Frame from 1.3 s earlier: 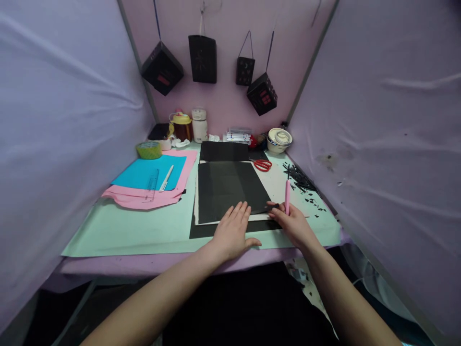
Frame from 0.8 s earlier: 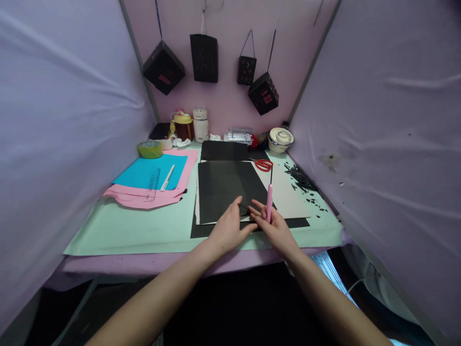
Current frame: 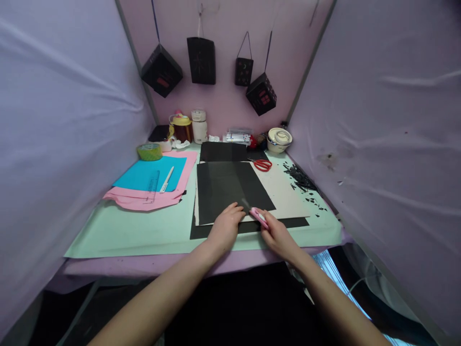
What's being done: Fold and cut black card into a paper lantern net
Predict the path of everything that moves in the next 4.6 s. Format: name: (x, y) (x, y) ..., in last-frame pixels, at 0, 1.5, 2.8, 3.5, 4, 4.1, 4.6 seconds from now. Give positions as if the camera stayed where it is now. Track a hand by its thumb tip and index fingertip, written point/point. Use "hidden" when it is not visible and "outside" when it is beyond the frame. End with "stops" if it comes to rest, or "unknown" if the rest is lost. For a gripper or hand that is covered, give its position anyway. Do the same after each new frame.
pink craft knife: (257, 215) (262, 235) (297, 209) (250, 206) (251, 216) (257, 214) (312, 188)
left hand: (239, 217)/(249, 214) (236, 216)/(243, 211) (234, 219)/(244, 213) (233, 213)/(240, 209) (235, 213)/(240, 208) (234, 213)/(240, 207) (227, 209)/(235, 203)
right hand: (265, 228)/(251, 211) (272, 249)/(265, 233) (302, 229)/(300, 213) (252, 217)/(252, 218) (254, 219)/(255, 223) (262, 215)/(262, 218) (307, 197)/(307, 199)

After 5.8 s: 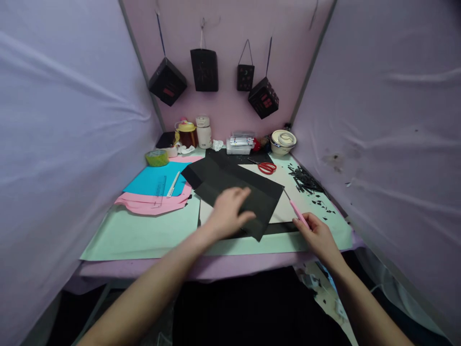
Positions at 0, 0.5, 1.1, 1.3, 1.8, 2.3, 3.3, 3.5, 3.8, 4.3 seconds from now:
black card sheet: (234, 189) (235, 192) (209, 200) (203, 200) (201, 197) (201, 197) (204, 199) stops
pink craft knife: (297, 211) (281, 210) (280, 214) (285, 219) (274, 231) (272, 233) (273, 233) (274, 233) stops
left hand: (249, 211)/(246, 189) (199, 164)/(196, 156) (177, 200)/(170, 187) (245, 213)/(252, 203) (250, 205)/(257, 198) (254, 208)/(257, 207) (263, 219)/(259, 209) (265, 221)/(261, 210) (264, 221)/(262, 210) (263, 226)/(262, 213)
right hand: (294, 219)/(298, 226) (278, 220)/(282, 227) (284, 222)/(283, 219) (290, 229)/(287, 218) (285, 243)/(278, 229) (282, 244)/(275, 230) (285, 245)/(274, 229) stops

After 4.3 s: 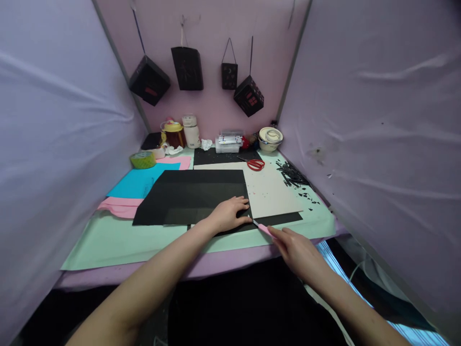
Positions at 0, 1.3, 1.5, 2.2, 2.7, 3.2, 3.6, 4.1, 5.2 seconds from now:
black card sheet: (196, 197) (201, 190) stops
pink craft knife: (264, 229) (261, 220) (261, 218) (263, 213) (263, 210) (263, 211) (270, 217) (269, 222) (251, 213)
left hand: (252, 221)/(251, 209) (245, 225)/(250, 211) stops
right hand: (276, 237)/(265, 226) (272, 225)/(263, 218) (272, 221)/(263, 216) (272, 216)/(263, 210) (272, 213)/(262, 208) (273, 214)/(263, 209) (280, 220)/(270, 214) (281, 225)/(269, 219) (254, 221)/(249, 214)

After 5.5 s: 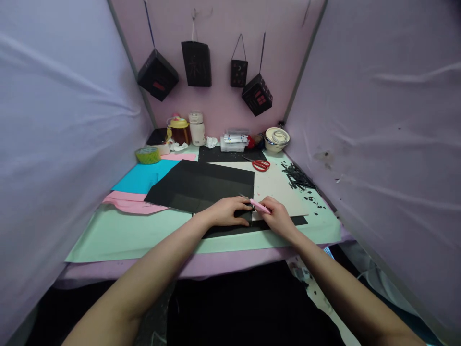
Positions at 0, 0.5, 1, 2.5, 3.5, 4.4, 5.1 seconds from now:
pink craft knife: (258, 205) (252, 198) (263, 198) (267, 215) (289, 214) (250, 194) (299, 164)
left hand: (249, 227)/(254, 211) (249, 226)/(254, 205) (249, 226)/(254, 210) (251, 224)/(258, 208) (251, 226)/(257, 205) (249, 223)/(249, 203) (248, 222)/(249, 206)
right hand: (259, 208)/(256, 211) (257, 202)/(254, 204) (263, 204)/(266, 202) (277, 221)/(269, 218) (288, 223)/(287, 223) (253, 205)/(255, 201) (289, 172)/(292, 174)

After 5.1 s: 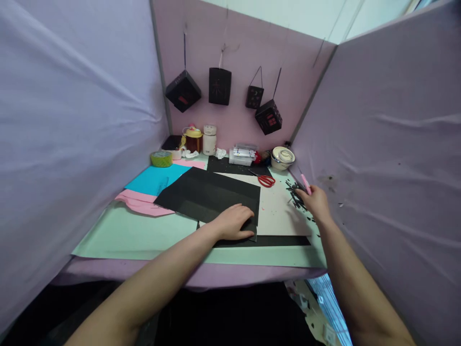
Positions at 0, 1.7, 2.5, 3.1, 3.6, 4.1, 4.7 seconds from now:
black card sheet: (213, 198) (219, 202) (197, 192) (229, 171) (231, 176) (237, 165) (232, 199)
pink craft knife: (305, 184) (279, 178) stops
left hand: (253, 235)/(255, 220) (178, 175)/(174, 166) (149, 169)/(146, 159) (171, 171)/(166, 159) (174, 172)/(171, 162) (179, 176)/(175, 167) (186, 183)/(187, 182)
right hand: (295, 191)/(298, 192) (262, 189)/(266, 188) (237, 199)/(232, 196) (272, 181)/(271, 173) (275, 182)/(275, 172) (280, 186)/(282, 178) (275, 198)/(274, 192)

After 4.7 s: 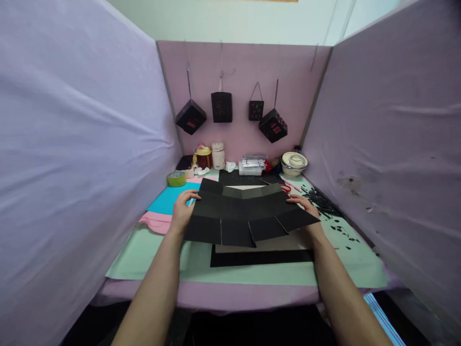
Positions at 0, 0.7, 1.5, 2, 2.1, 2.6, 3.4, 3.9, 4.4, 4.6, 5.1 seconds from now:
left hand: (199, 201)/(200, 200) (198, 208)/(202, 199) (294, 257)/(289, 243) (286, 248)/(284, 250) (285, 246)/(283, 250) (284, 242)/(281, 246) (284, 238)/(282, 242) (283, 236)/(278, 240) (282, 235)/(278, 240) (282, 236)/(278, 240) (291, 247)/(290, 244)
right hand: (290, 208)/(288, 202) (300, 222)/(290, 208) (308, 247)/(300, 238) (307, 250)/(300, 245) (307, 248)/(302, 245) (306, 241)/(303, 244) (300, 238)/(304, 245) (299, 237)/(301, 241) (298, 237)/(303, 243) (298, 237)/(303, 242) (300, 238)/(300, 235)

